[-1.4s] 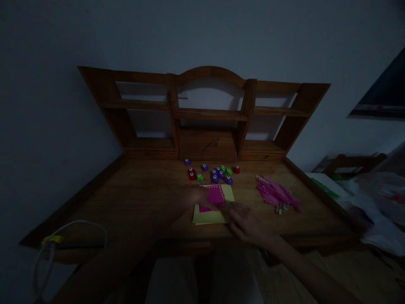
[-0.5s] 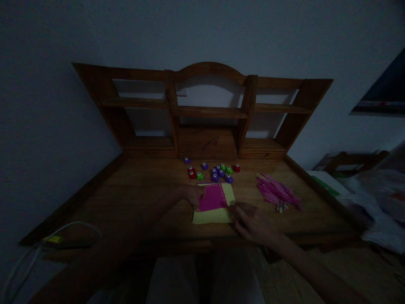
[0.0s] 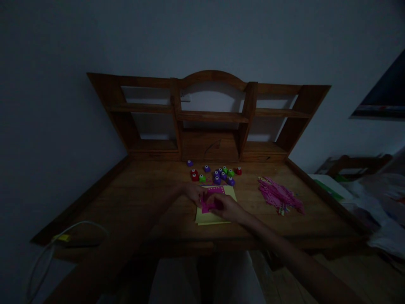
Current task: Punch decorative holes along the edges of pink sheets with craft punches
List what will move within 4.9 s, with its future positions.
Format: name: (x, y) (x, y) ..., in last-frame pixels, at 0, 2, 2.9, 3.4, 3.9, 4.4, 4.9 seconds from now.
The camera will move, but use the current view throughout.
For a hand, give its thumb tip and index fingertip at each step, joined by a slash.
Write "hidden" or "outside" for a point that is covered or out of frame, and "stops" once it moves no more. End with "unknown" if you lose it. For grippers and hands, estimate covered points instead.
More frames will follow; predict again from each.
left hand: (203, 210)/(207, 202) (200, 208)/(207, 205) (202, 213)/(207, 208) (206, 201)/(206, 198) (198, 227)/(206, 213) (203, 227)/(208, 214) (204, 228)/(210, 213)
right hand: (211, 210)/(209, 204) (202, 214)/(203, 209) (208, 218)/(205, 212) (207, 217)/(205, 211) (208, 216)/(206, 211) (212, 219)/(208, 213) (211, 213)/(208, 208)

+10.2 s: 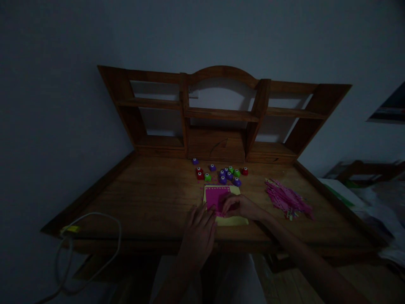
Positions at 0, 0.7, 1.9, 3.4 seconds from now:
narrow punched pink paper strip: (220, 215) (220, 214) (223, 213) (227, 220)
right hand: (226, 218)/(224, 214) (227, 214)/(224, 210) (231, 215)/(228, 212) (236, 214)/(233, 210)

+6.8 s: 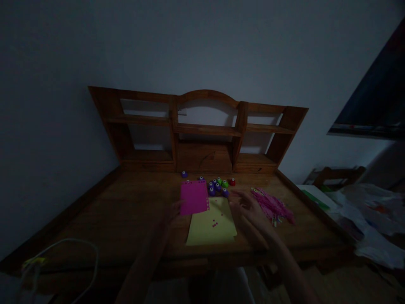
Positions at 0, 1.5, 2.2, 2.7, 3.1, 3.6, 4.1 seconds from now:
pink paper sheet with punched edges: (194, 197) (212, 213) stops
left hand: (179, 210)/(188, 204) (210, 225)/(207, 224) (211, 224)/(208, 224) (211, 225)/(207, 224) (209, 223)/(207, 224) (209, 223)/(206, 223) (210, 224)/(211, 223)
right hand: (234, 203)/(233, 194) (226, 224)/(223, 207) (221, 224)/(220, 219) (221, 222)/(218, 223) stops

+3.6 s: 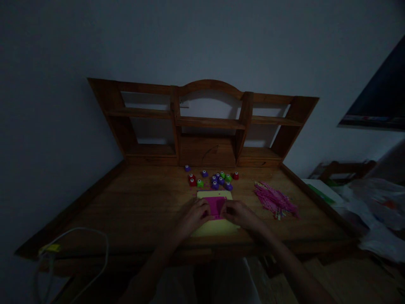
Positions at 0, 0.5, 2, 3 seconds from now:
left hand: (213, 217)/(210, 217) (213, 217)/(214, 216) (202, 230)/(217, 221) (212, 235)/(217, 221)
right hand: (226, 216)/(222, 216) (226, 216)/(223, 216) (230, 238)/(217, 221) (239, 238)/(229, 223)

